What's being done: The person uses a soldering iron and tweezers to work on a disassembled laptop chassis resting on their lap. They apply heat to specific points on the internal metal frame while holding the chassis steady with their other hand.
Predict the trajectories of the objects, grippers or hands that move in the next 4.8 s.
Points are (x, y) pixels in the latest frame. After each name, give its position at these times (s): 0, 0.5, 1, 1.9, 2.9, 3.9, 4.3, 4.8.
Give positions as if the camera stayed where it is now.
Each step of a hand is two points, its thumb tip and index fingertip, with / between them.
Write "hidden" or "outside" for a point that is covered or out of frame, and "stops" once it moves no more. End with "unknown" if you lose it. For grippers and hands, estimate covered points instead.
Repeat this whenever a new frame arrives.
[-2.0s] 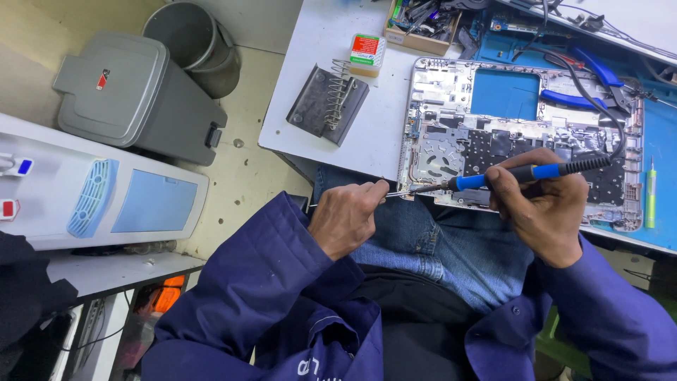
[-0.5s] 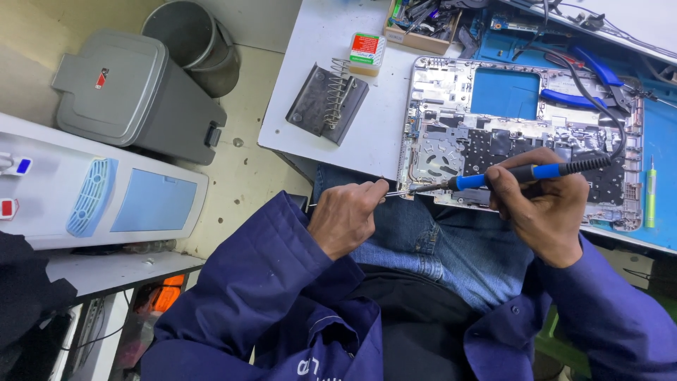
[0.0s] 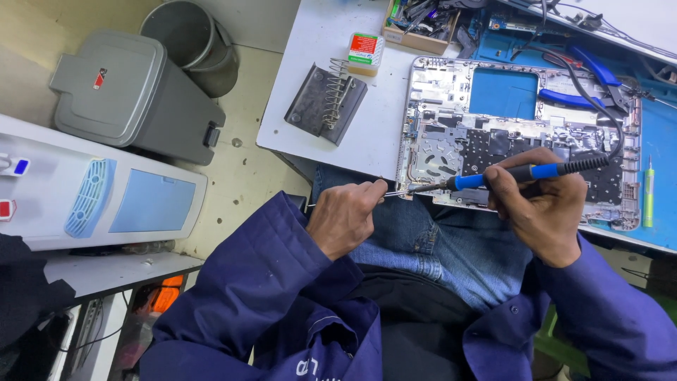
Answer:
blue and black soldering iron: (509, 176) (509, 175) (509, 175) (509, 176) (505, 188) stops
right hand: (489, 166)/(497, 173) (488, 166)/(496, 172) (489, 166)/(495, 173) (489, 166)/(497, 172) (481, 186)/(489, 178) stops

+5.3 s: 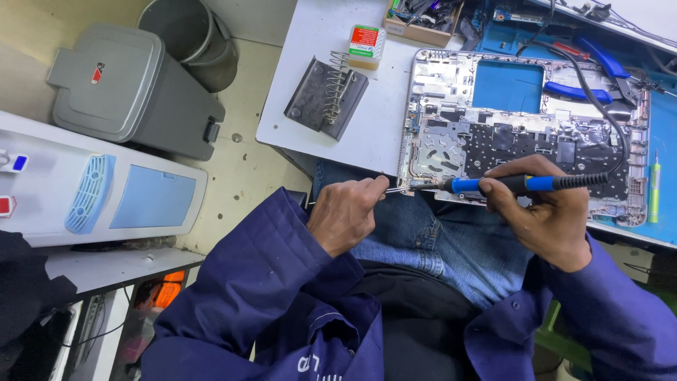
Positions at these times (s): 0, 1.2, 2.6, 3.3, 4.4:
blue and black soldering iron: (508, 184) (510, 182) (507, 164) (471, 154) (468, 156)
right hand: (482, 184)/(493, 175) (484, 180)/(494, 174) (477, 165)/(484, 158) (445, 176)/(454, 162) (443, 171)/(453, 159)

